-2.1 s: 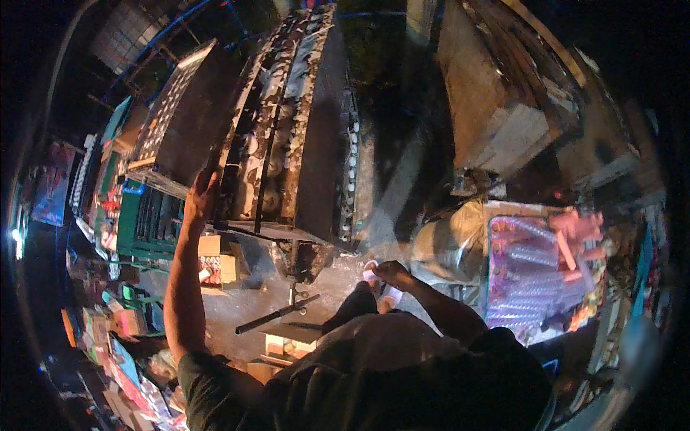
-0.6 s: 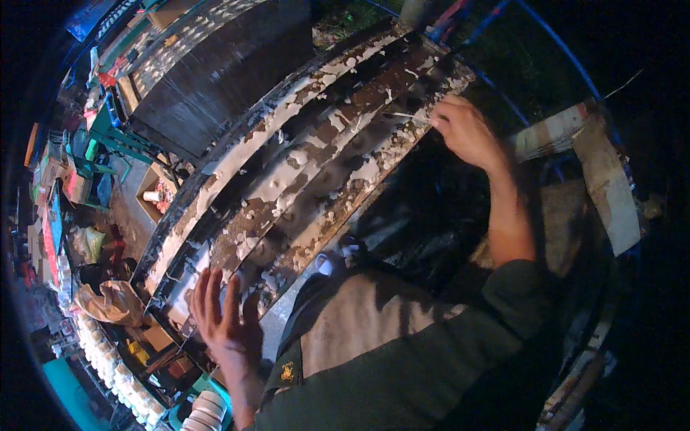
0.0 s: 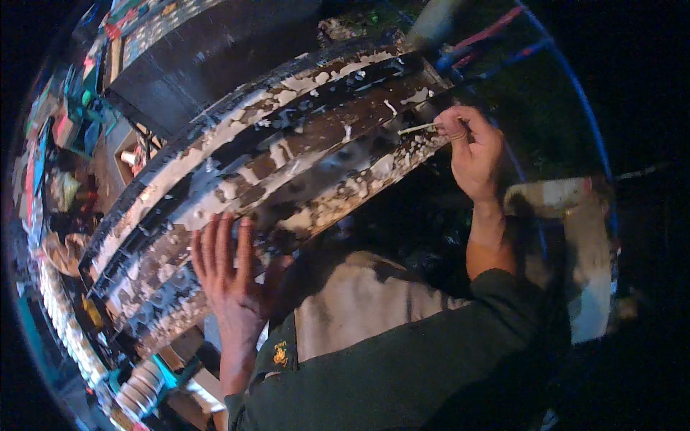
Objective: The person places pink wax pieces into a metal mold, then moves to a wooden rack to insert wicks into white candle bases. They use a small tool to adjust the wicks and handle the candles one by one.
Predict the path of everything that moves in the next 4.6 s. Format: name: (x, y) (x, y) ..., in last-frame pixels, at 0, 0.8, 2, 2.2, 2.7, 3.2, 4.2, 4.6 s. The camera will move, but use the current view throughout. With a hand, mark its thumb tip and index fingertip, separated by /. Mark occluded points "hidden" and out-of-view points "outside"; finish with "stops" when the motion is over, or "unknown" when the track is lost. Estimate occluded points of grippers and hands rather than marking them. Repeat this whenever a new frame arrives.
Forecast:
thin wooden stick: (418, 128) (447, 101) (442, 99) (442, 102) (420, 42) (398, 53) (362, 79) (351, 75)
left hand: (282, 256)/(245, 219) (278, 241)/(227, 216) unknown
right hand: (440, 120)/(439, 119) (463, 88)/(461, 88) (456, 92)/(453, 92) (451, 94)/(449, 94) (441, 30)/(439, 29) (396, 42)/(398, 42) (375, 75)/(374, 69) (361, 68)/(359, 64)

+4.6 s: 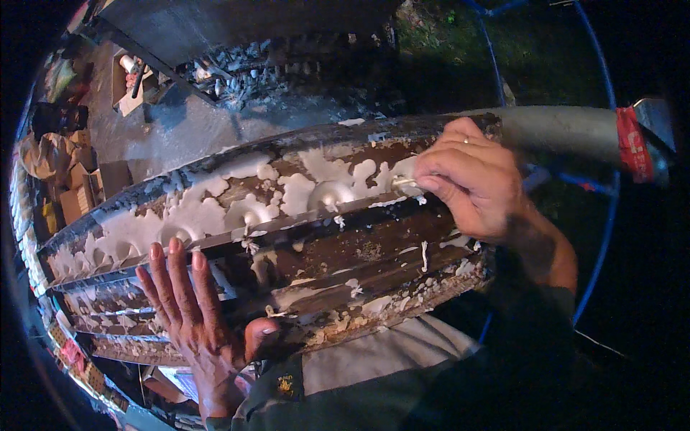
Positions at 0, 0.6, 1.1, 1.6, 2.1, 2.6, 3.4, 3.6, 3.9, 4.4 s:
thin wooden stick: (405, 181) (328, 188) (258, 222) (230, 225) (169, 239) (104, 256) (72, 270) (66, 272) (60, 276) (53, 274)
left hand: (276, 322)/(196, 248) (280, 314)/(215, 249) (218, 310)/(147, 255) (182, 321)/(116, 269) (167, 311)/(111, 263) (132, 301)/(92, 264) (104, 301)/(68, 276) (106, 301)/(69, 275) (92, 305)/(56, 285) (95, 301)/(58, 282)
right hand: (425, 177)/(427, 172) (348, 183)/(340, 177) (293, 214)/(281, 206) (258, 225)/(240, 226) (193, 229)/(169, 230) (112, 243)/(101, 245) (101, 258)/(89, 265) (97, 258)/(84, 262) (62, 268)/(56, 272) (54, 268)/(49, 272)

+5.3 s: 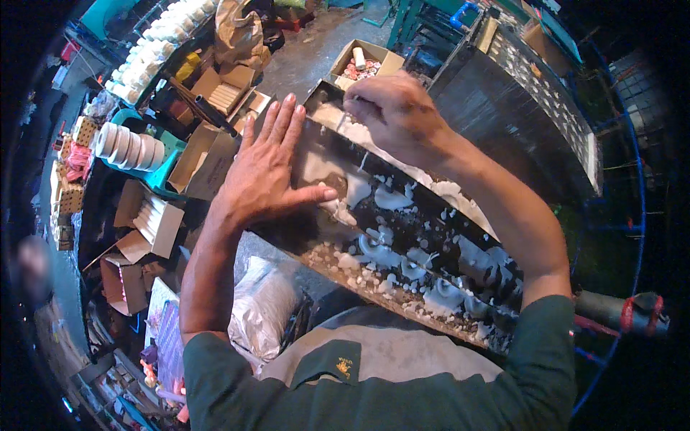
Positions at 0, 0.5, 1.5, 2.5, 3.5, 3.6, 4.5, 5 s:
thin wooden stick: (343, 122) (325, 116) (317, 114) (332, 231) (397, 211) (394, 213) (416, 228) (411, 210)
left hand: (329, 195)/(295, 105) (306, 206)/(295, 106) (297, 214)/(297, 116) (262, 172)/(270, 160) (269, 156)/(274, 145) (279, 157)/(283, 144) (286, 164)/(291, 151) (380, 191)/(377, 186)
right hand: (350, 106)/(352, 105) (327, 110)/(328, 110) (337, 122)/(333, 111) (350, 242)/(348, 239) (422, 224)/(434, 231) (418, 226)/(428, 229) (437, 246)/(442, 241) (419, 223)/(422, 216)

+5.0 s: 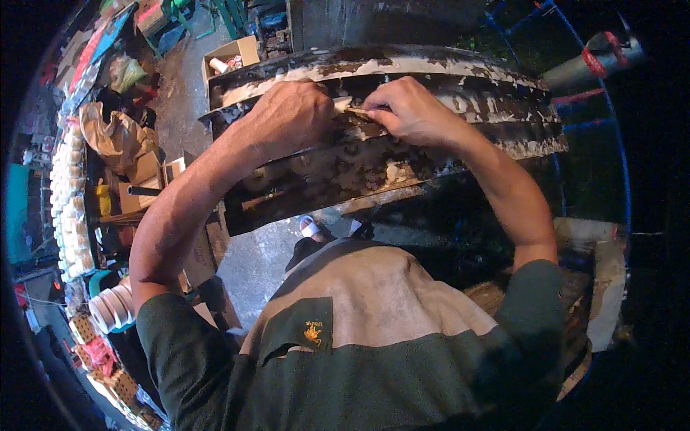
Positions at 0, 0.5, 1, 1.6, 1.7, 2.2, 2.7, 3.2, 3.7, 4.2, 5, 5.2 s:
thin wooden stick: (357, 110) (428, 166) (434, 169) (441, 172) stops
flat white wax piece: (341, 105) hidden hidden (353, 180) (345, 177) (321, 193) (284, 187) (290, 188) (291, 190) (329, 208) (327, 179) (335, 176)
left hand: (322, 118)/(316, 117) (300, 162)/(292, 146) (335, 195)/(353, 177) (346, 194)/(352, 186) (341, 189)/(346, 183) (309, 204)/(311, 193) (279, 207)/(284, 186) (279, 210)/(286, 187) (277, 206)/(284, 187) (318, 219)/(319, 205) (278, 183)/(281, 185) (252, 203)/(254, 190)
right hand: (372, 116)/(369, 111) (434, 168)/(426, 161) (447, 174)/(443, 153) (365, 193)/(351, 179) (356, 186)/(341, 174) (374, 178)/(361, 164) (375, 160)/(374, 151) (377, 173)/(374, 159) (360, 184)/(368, 158) (338, 218)/(342, 202) (333, 178)/(321, 168) (342, 173)/(334, 164)

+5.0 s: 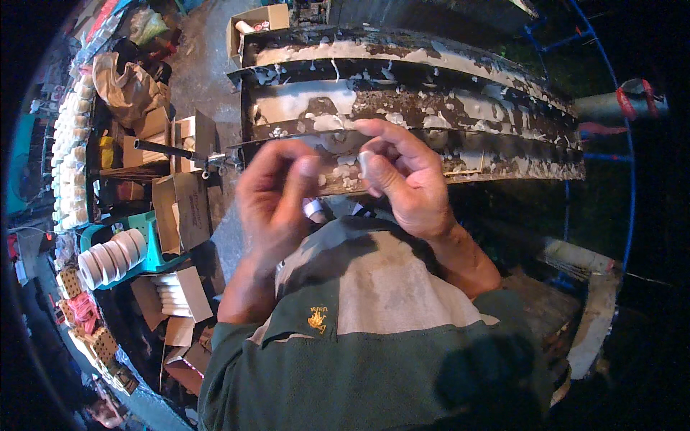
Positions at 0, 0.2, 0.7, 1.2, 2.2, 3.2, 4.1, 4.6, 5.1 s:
thin wooden stick: (461, 173) (461, 173) (461, 173) (461, 173) (461, 173) (449, 176) (444, 162) (380, 159) (373, 164)
left hand: (311, 158)/(313, 160) (275, 174)/(279, 161) (280, 178)/(281, 165) (285, 180)/(284, 171) (274, 174)/(277, 157) (288, 182)/(279, 173) (394, 215)/(371, 173) (372, 177)/(367, 170) (364, 176)/(360, 165)
right hand: (368, 161)/(358, 149) (376, 157)/(369, 147) (354, 156)/(354, 148) (347, 163)/(346, 152) (338, 178)/(344, 158) (472, 178)/(472, 164) (476, 172)/(473, 162) (418, 174)/(413, 164) (413, 172)/(407, 168)

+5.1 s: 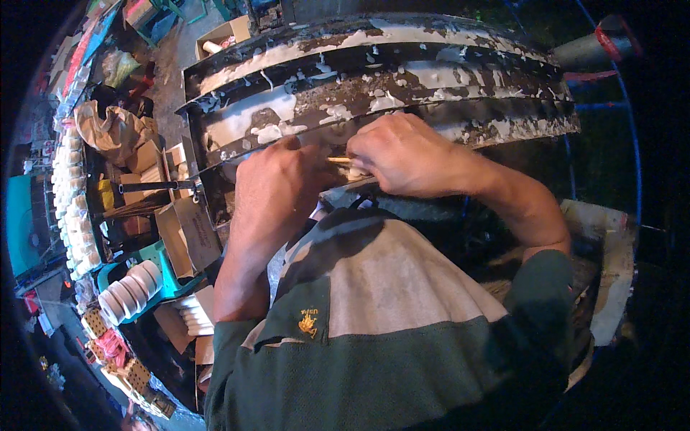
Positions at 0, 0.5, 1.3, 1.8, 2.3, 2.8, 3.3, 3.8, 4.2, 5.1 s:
thin wooden stick: (340, 159) (339, 162) (383, 172) (383, 172) (383, 172) (383, 172) (383, 172) (383, 172) (400, 165) hidden
small white wax sliver: hidden (317, 164) (347, 148) hidden hidden hidden hidden hidden hidden hidden
left hand: (322, 176)/(317, 166) (303, 177)/(302, 165) (317, 182)/(310, 164) (308, 180)/(296, 174) (311, 188)/(300, 176) (299, 192)/(299, 175) (299, 208)/(300, 184) (350, 205)/(342, 177) (384, 190)/(384, 167) (336, 184)/(346, 172)
right hand: (376, 161)/(369, 158) (345, 178)/(355, 167) (373, 144)/(367, 134) (361, 141)/(346, 130) (361, 160)/(357, 137) (336, 180)/(355, 142) (425, 145)/(421, 126) (457, 148)/(457, 132) (429, 167)/(433, 154) (376, 186)/(373, 179)

